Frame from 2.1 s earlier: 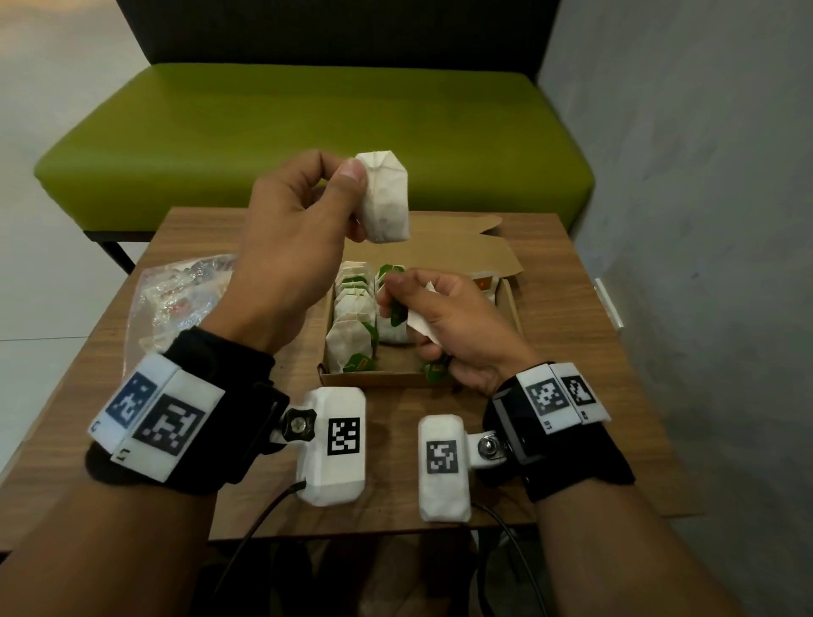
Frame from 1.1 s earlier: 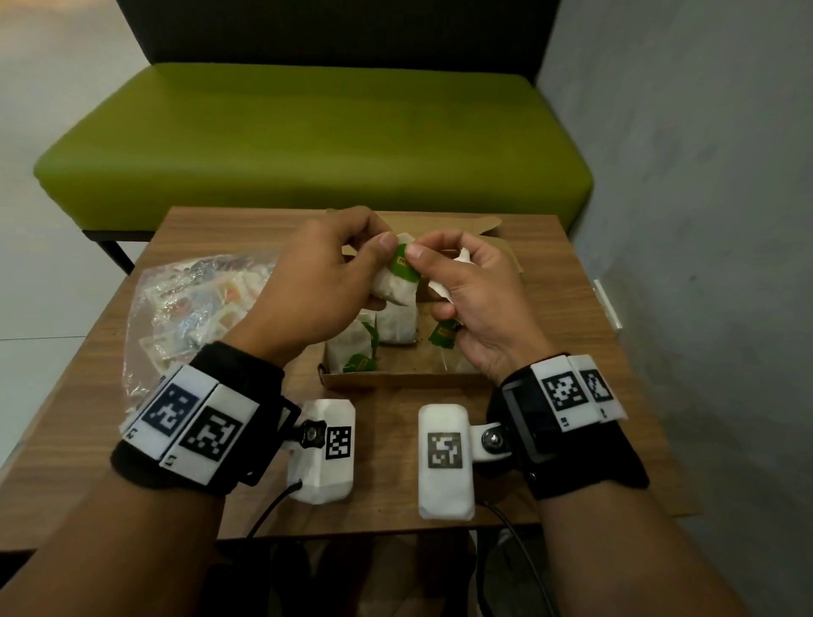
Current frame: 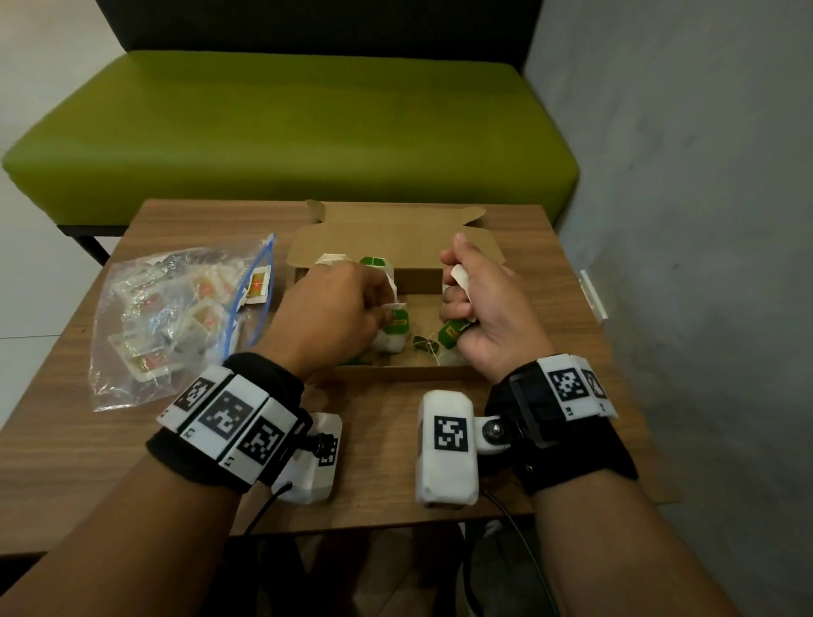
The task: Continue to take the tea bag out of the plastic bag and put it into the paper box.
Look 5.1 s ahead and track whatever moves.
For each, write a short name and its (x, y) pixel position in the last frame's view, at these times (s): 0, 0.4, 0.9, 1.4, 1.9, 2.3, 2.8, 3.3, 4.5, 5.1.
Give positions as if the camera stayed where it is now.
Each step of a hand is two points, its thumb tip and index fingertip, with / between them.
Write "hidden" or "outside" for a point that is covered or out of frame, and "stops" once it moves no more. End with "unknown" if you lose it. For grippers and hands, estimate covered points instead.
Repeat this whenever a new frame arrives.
white tea bag with green tag: (391, 329) (382, 322) (367, 321) stops
white tea bag with green tag: hidden hidden (441, 260) (432, 281) (434, 307) (451, 311) (396, 261) (400, 234) (372, 218) (394, 236)
white tea bag with green tag: (461, 280) (457, 284) (461, 256) (471, 275) (457, 267) (487, 251) (453, 281) (440, 271) (403, 316) (408, 311)
left hand: (397, 304)/(395, 301) (399, 275)/(381, 260) (407, 265)/(413, 258) (390, 225)/(392, 240) (434, 297)/(430, 273) (452, 322)/(448, 279) (386, 238)/(387, 196) (382, 243)/(389, 211) (344, 200)/(365, 223) (376, 205)/(400, 188)
right hand: (455, 238)/(445, 259) (459, 236)/(442, 258) (459, 242)/(442, 230) (458, 226)/(454, 240) (454, 224)/(447, 242) (499, 210)/(482, 221) (425, 242)/(414, 237) (392, 257)/(380, 255) (372, 257)/(346, 293) (375, 268)/(361, 286)

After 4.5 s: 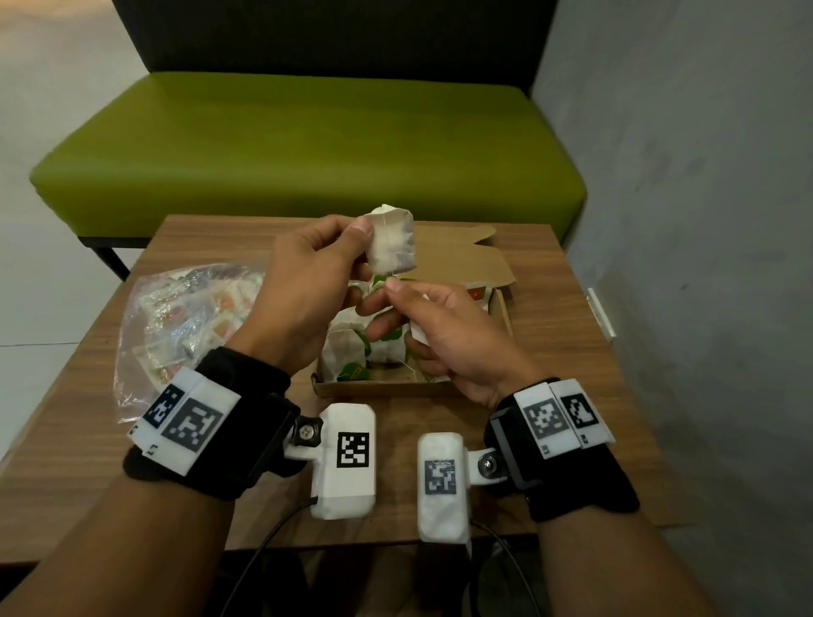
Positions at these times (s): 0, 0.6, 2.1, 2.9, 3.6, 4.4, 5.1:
white tea bag with green tag: (390, 239) (412, 257) (294, 191) (331, 205) (327, 207) (358, 297) (345, 279)
white tea bag with green tag: (419, 333) (423, 329) (467, 310) (425, 362) (425, 354) (459, 322) (453, 331)
white tea bag with green tag: (450, 373) (450, 373) (450, 373) (450, 373) (450, 373) (450, 373) (409, 340)
left hand: (365, 222)/(383, 243) (396, 227)/(419, 211) (272, 171)/(298, 170) (310, 184)/(338, 189) (309, 185)/(334, 193) (404, 217)/(394, 263) (370, 230)/(383, 243)
right hand: (390, 276)/(364, 310) (392, 286)/(378, 304) (449, 273)/(445, 280) (379, 345)/(365, 307) (377, 341)/(383, 340) (420, 276)/(419, 269) (417, 280)/(407, 289)

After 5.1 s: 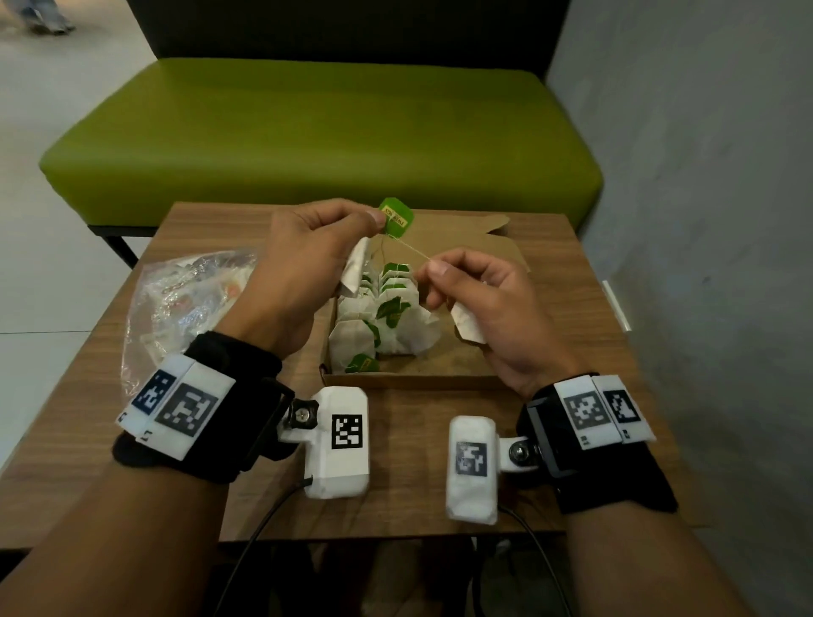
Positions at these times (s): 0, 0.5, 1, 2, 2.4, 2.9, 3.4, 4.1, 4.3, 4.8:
white tea bag with green tag: (354, 267) (351, 272) (400, 355) (399, 357) (399, 353) (399, 353) (399, 357) (423, 352) (419, 349) (409, 330)
white tea bag with green tag: (466, 322) (514, 308) (514, 301) (463, 323) (493, 302) (508, 298) (499, 299) (496, 302) (502, 299) (537, 283)
white tea bag with green tag: (420, 331) (444, 326) (459, 322) (457, 347) (454, 340) (475, 338) (459, 339) (468, 336) (460, 336) (490, 327)
left hand: (381, 216)/(394, 230) (363, 230)/(374, 242) (395, 217)/(404, 232) (418, 230)/(419, 257) (389, 315)/(421, 277) (414, 317)/(420, 269) (449, 331)/(414, 312) (453, 262)/(447, 232) (430, 267)/(431, 261) (410, 283)/(418, 286)
right hand: (429, 268)/(419, 277) (472, 255)/(454, 264) (466, 230)/(432, 213) (410, 244)/(396, 255) (455, 234)/(456, 246) (472, 229)/(473, 243) (463, 230)/(462, 242) (446, 230)/(431, 234) (461, 227)/(452, 235) (510, 201)/(518, 216)

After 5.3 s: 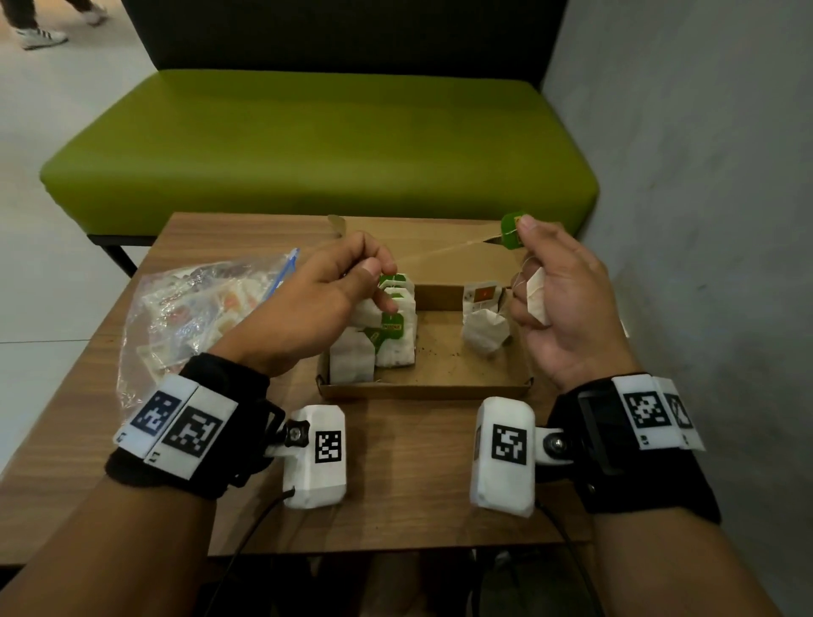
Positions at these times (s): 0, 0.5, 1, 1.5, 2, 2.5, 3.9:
white tea bag with green tag: (366, 312) (339, 319) (348, 263) (363, 242) (379, 256) (341, 224) (396, 293)
white tea bag with green tag: (536, 296) (542, 296) (498, 297) (412, 348) (400, 349) hidden (462, 269)
white tea bag with green tag: (485, 331) (495, 336) (477, 348) hidden hidden hidden (431, 339)
left hand: (381, 261)/(395, 276) (366, 308)/(364, 308) (342, 246)/(360, 251) (360, 225)/(376, 233) (376, 232)/(393, 236) (324, 210)/(335, 215) (380, 276)/(394, 291)
right hand: (521, 222)/(517, 229) (525, 225)/(523, 231) (447, 280)/(452, 286) (366, 297)/(359, 300) (355, 291)/(340, 280) (347, 299)/(355, 310) (419, 251)/(409, 232)

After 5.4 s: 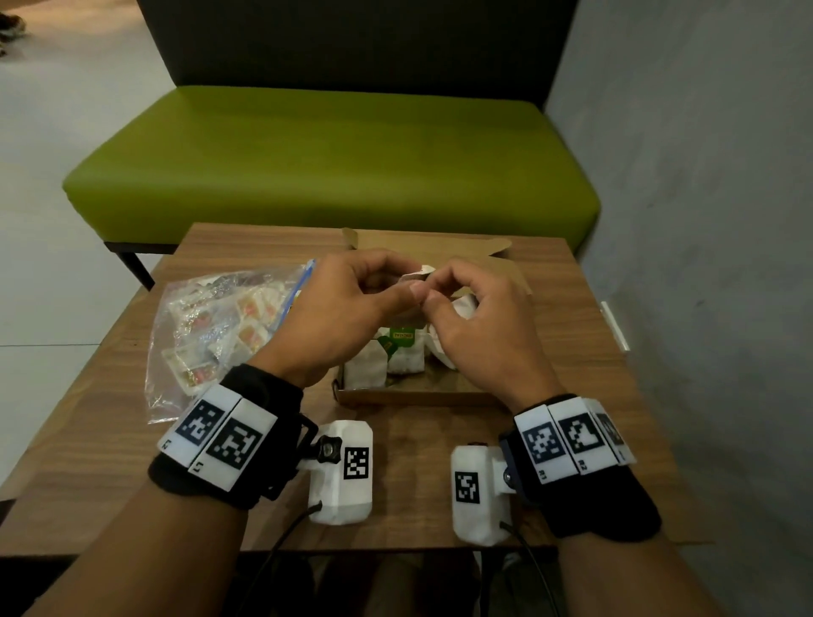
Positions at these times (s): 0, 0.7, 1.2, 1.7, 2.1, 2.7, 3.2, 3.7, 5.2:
white tea bag with green tag: (414, 288) (410, 293) (413, 310) (410, 345) (408, 357) stops
white tea bag with green tag: (462, 308) (476, 303) (458, 344) (460, 369) (491, 333) (495, 328) (498, 323) (485, 312) (447, 350)
white tea bag with green tag: (440, 346) (441, 349) (448, 345) (453, 341) (457, 339) (454, 345) (444, 294) (421, 288) (417, 306)
left hand: (421, 286)/(425, 275) (430, 274)/(431, 280) (413, 276)/(424, 229) (415, 320)/(415, 311) (409, 328)/(404, 322) (416, 331)/(408, 322) (426, 273)/(430, 297) (420, 281)/(416, 283) (410, 286)/(412, 302)
right hand: (420, 288)/(422, 299) (422, 291)/(427, 295) (412, 321)/(423, 339) (415, 355)/(425, 364) (457, 336)/(468, 323) (454, 354)/(464, 330) (455, 298)/(461, 303) (432, 299)/(438, 286) (401, 366)/(417, 302)

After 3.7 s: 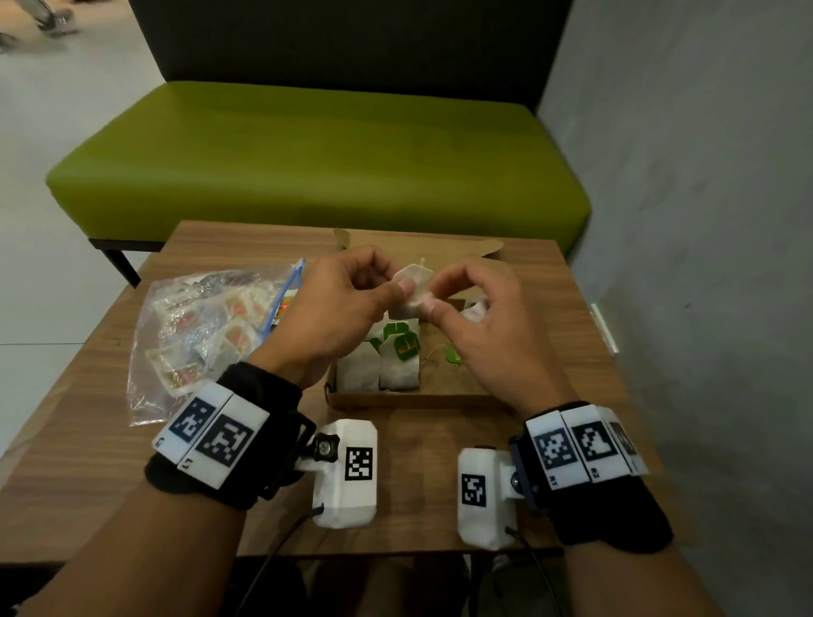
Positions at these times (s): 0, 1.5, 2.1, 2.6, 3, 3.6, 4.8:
white tea bag with green tag: (475, 313) (437, 351) (438, 340) (439, 338) (432, 353) (433, 334) (461, 318)
white tea bag with green tag: (412, 289) (407, 307) (421, 290) (413, 287) (403, 279) (414, 278) (413, 303)
left hand: (411, 281)/(406, 283) (401, 286)/(402, 303) (410, 272)/(415, 288) (404, 263)/(407, 283) (391, 258)/(396, 271) (402, 255)/(409, 265) (427, 295)/(427, 305)
right hand: (423, 300)/(428, 287) (391, 367)/(407, 303) (408, 317)/(399, 313) (403, 335)/(412, 276) (400, 314)/(391, 320) (398, 329)/(399, 270) (425, 279)/(424, 285)

